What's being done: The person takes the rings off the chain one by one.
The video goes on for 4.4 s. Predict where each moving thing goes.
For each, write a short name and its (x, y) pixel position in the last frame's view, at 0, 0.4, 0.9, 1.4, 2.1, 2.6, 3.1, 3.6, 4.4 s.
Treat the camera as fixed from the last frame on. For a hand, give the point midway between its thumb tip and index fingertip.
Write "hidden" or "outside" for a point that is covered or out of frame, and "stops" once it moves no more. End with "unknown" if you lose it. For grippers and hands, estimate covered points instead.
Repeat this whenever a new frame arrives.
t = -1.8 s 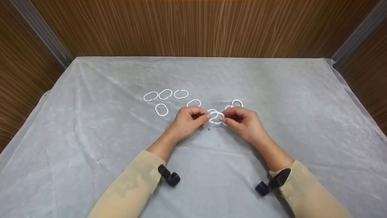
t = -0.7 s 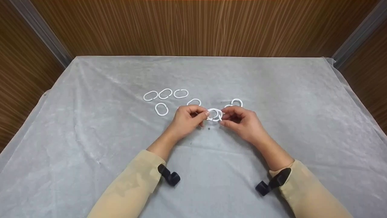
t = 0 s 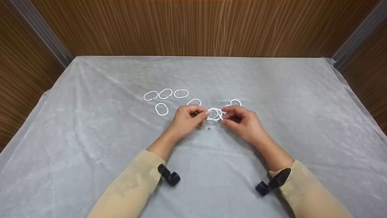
white plastic C-ring: (228, 109) (228, 109) (228, 109) (225, 112) (224, 114) (224, 116) (222, 119) stops
white plastic C-ring: (235, 104) (235, 105) (235, 105) (233, 106) (231, 107) (230, 107) (228, 108) stops

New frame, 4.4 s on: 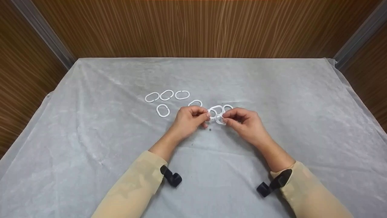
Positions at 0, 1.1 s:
white plastic C-ring: (215, 111) (209, 103)
left hand: (213, 114) (207, 107)

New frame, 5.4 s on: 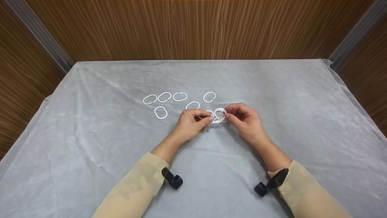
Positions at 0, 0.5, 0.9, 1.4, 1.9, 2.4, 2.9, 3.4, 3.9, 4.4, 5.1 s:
white plastic C-ring: (220, 113) (220, 114) (219, 115) (219, 116) (219, 116) (218, 117) (218, 117) (218, 119) (219, 122) stops

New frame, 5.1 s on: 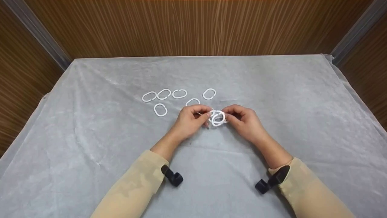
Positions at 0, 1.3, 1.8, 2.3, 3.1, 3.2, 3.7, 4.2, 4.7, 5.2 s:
white plastic C-ring: (217, 116) (216, 118) (214, 119) (214, 119) (211, 115) (210, 114) (205, 106) (195, 102) (182, 109) (181, 114)
left hand: (215, 112) (216, 112) (216, 111) (217, 112) (213, 108) (212, 107) (204, 100) (194, 95) (183, 101) (182, 106)

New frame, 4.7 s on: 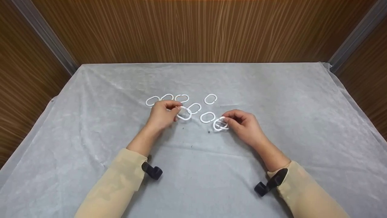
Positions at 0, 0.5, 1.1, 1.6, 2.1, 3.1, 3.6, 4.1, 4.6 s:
left hand: (185, 106) (185, 110) (185, 106) (212, 111) (218, 115) (220, 120) (218, 121) (217, 118) (216, 117)

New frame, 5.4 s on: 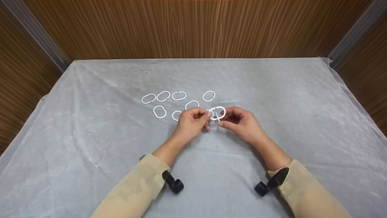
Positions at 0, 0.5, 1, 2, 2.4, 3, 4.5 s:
white plastic C-ring: (217, 113) (217, 112) (218, 114) (216, 112) (215, 111) (215, 112) (214, 121)

